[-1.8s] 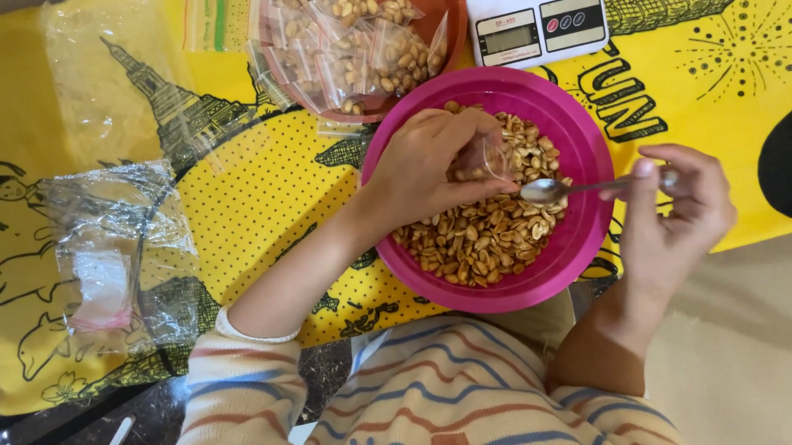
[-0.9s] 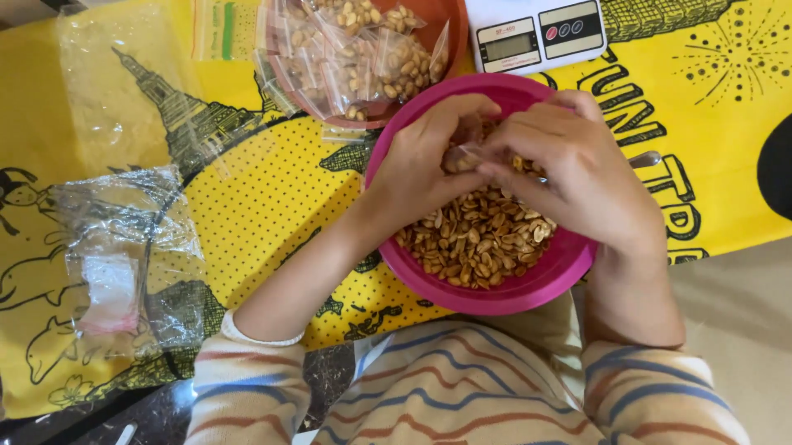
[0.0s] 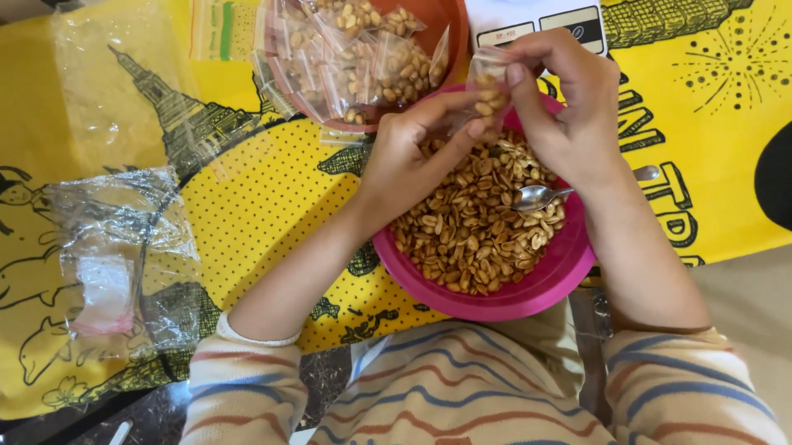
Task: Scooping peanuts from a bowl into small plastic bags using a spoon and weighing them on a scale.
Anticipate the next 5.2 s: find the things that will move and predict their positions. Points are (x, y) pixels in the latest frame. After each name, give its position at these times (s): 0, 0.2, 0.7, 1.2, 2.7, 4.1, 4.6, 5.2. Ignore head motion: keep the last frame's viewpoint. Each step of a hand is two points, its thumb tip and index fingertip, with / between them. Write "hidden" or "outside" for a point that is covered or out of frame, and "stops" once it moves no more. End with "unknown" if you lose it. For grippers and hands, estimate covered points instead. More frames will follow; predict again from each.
small zip bag of peanuts: (488, 94) (489, 92) (483, 95) (482, 96) (325, 40) hidden hidden hidden
left hand: (483, 130)/(493, 95) (475, 122)/(496, 86) (480, 124)/(483, 111) (483, 125)/(478, 88) (340, 39)/(328, 14) (369, 194)/(362, 167) (356, 171)/(359, 178) (368, 109)/(355, 125)
right hand: (514, 63)/(504, 64) (517, 60)/(511, 59) (500, 82)/(502, 53) (498, 82)/(493, 81) (497, 81)/(493, 89) (487, 88)/(482, 95) (489, 89)/(487, 96) (467, 120)/(473, 116)

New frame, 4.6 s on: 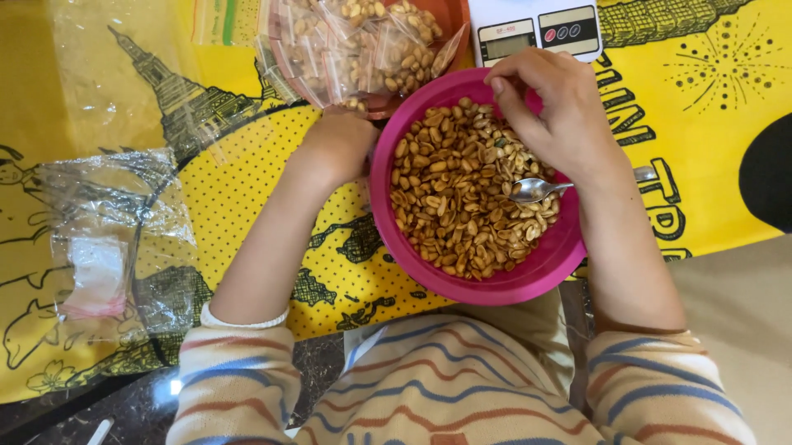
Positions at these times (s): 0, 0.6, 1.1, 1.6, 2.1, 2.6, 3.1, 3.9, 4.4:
small clear zip bag: hidden (384, 88) (466, 88) (470, 106) (476, 94) (480, 83) (451, 95) (474, 97) (466, 109)
left hand: (357, 160)/(359, 167) (375, 93)/(361, 108) (482, 129)/(470, 118) (469, 125)/(477, 63) (465, 111)/(463, 106) (454, 96)/(456, 75) (490, 143)/(458, 129) (477, 127)/(471, 125) (470, 127)/(455, 137)
right hand: (493, 78)/(490, 85) (471, 107)/(477, 103) (479, 112)/(480, 116) (498, 110)/(476, 105) (511, 74)/(495, 82) (516, 63)/(515, 66) (460, 136)/(480, 133) (475, 129)/(486, 134) (477, 133)/(489, 143)

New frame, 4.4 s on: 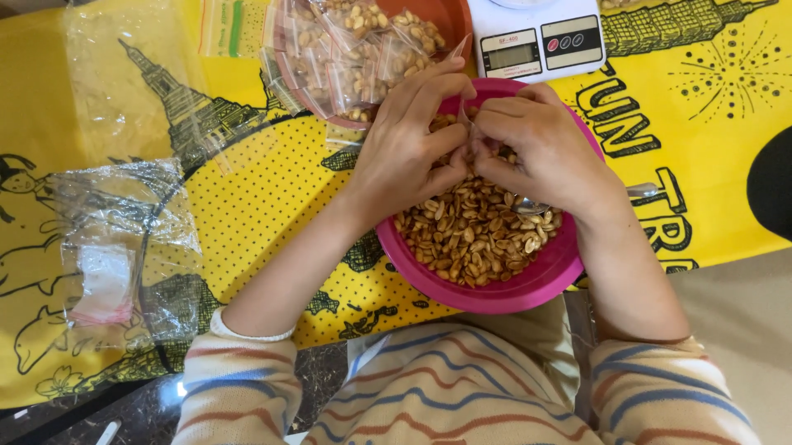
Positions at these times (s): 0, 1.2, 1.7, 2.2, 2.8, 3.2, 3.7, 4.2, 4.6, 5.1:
small clear zip bag: (467, 121) (468, 124) (468, 122) (465, 120) (471, 123) (473, 124) (469, 127) (469, 132) (481, 131) (480, 136)
left hand: (470, 139)/(456, 149) (469, 146)/(455, 151) (470, 147)/(453, 151) (463, 141)/(455, 146) (466, 150)/(457, 153) (466, 147)/(459, 147) (468, 148)/(453, 157) (472, 152)/(461, 152) (471, 131)/(481, 112) (472, 132)/(483, 114)
right hand: (478, 144)/(489, 154) (478, 146)/(488, 157) (475, 149)/(494, 163) (463, 149)/(480, 160) (472, 151)/(480, 163) (471, 152)/(472, 161) (476, 144)/(483, 160) (481, 142)/(486, 154) (477, 130)/(488, 146) (488, 115)/(516, 146)

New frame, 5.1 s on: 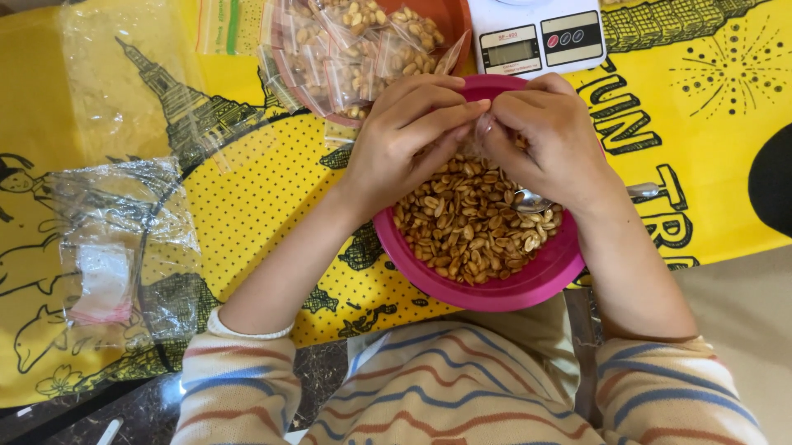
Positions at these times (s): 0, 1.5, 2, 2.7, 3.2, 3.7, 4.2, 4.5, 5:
small clear zip bag: (478, 133) (451, 111) (469, 112) (474, 107) (474, 108) (469, 114) (466, 112) (466, 113) (475, 103)
left hand: (470, 129)/(480, 111) (459, 111)/(456, 71) (447, 103)/(449, 100) (450, 110)/(460, 109) (449, 109)/(456, 98) (451, 110)/(456, 107) (459, 119)/(455, 83) (457, 117)/(462, 102) (446, 103)/(451, 100)
right hand: (486, 112)/(514, 143) (473, 124)/(480, 124) (492, 100)/(499, 106) (497, 95)/(498, 95) (497, 97)/(499, 97) (492, 104)/(493, 106) (491, 107)/(491, 111) (488, 111)/(488, 108) (503, 91)/(499, 97)

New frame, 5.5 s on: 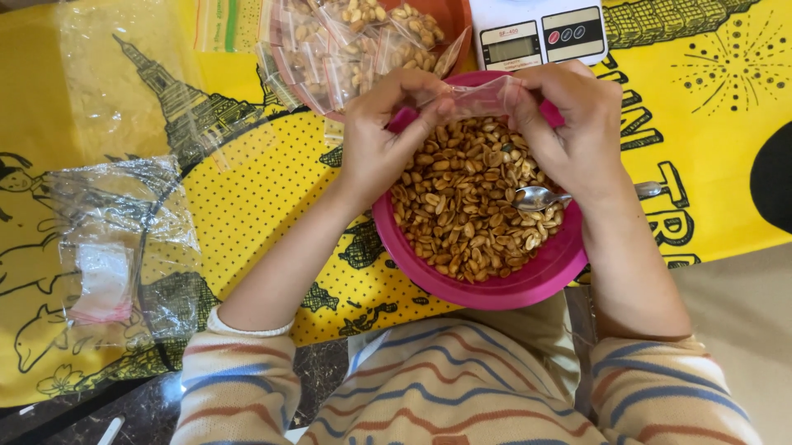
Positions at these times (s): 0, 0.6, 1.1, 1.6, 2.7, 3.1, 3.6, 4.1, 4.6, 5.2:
metal spoon: (566, 197) (566, 197) (566, 197) (566, 197) (566, 197) (566, 197) (587, 196) (580, 181) (555, 165) (566, 173)
small clear zip bag: (478, 99) (478, 94) (472, 99) (468, 102) (490, 129) (473, 125) (466, 122) stops
left hand: (447, 103)/(445, 91) (438, 100)/(440, 82) (430, 95)/(434, 95) (417, 88)/(430, 72) (496, 147)/(494, 104) (491, 151)/(480, 95) (484, 148)/(477, 89) stops
right hand: (507, 84)/(501, 90) (520, 79)/(518, 103) (511, 88)/(506, 111) (498, 100)/(503, 114) (480, 127)/(494, 129) (557, 92)/(545, 83) (613, 178)/(623, 172) (605, 175)/(603, 174) (577, 158)/(565, 159) (628, 162)/(594, 173)

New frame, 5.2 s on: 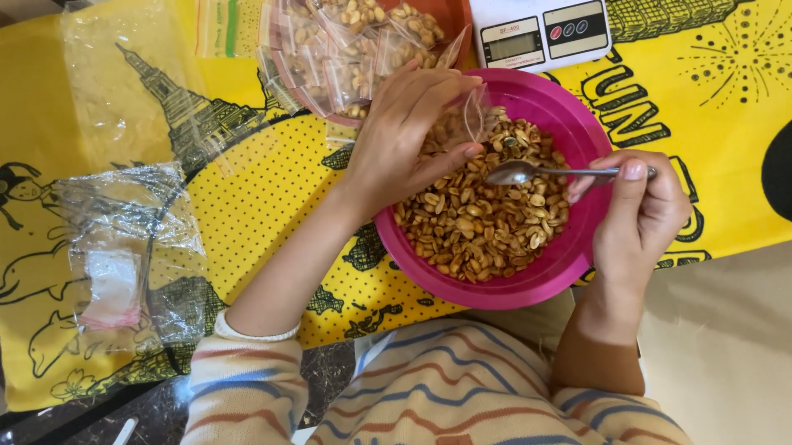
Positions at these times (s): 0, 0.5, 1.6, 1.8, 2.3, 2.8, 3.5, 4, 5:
metal spoon: (569, 172) (556, 148) (565, 161) (561, 131) (531, 118) (534, 133) (521, 154) (541, 147) (561, 148)
small clear zip bag: (463, 120) (464, 120) (454, 108) (455, 106) (455, 105) (457, 107) (457, 109) (461, 116) (462, 118)
left hand: (484, 148)/(476, 86) (485, 148)/(477, 86) (473, 132)/(462, 71) (473, 131)/(462, 72) (473, 132)/(463, 73) (474, 133)/(464, 74) (475, 133)/(467, 74) (482, 137)/(471, 81) (482, 138)/(477, 86)
right hand: (634, 158)/(599, 170) (609, 157)/(580, 156) (622, 145)/(593, 157) (610, 122)/(584, 126) (567, 122)/(541, 113) (566, 127)/(537, 126) (552, 142)/(529, 144) (583, 122)/(558, 134) (633, 113)/(594, 134)

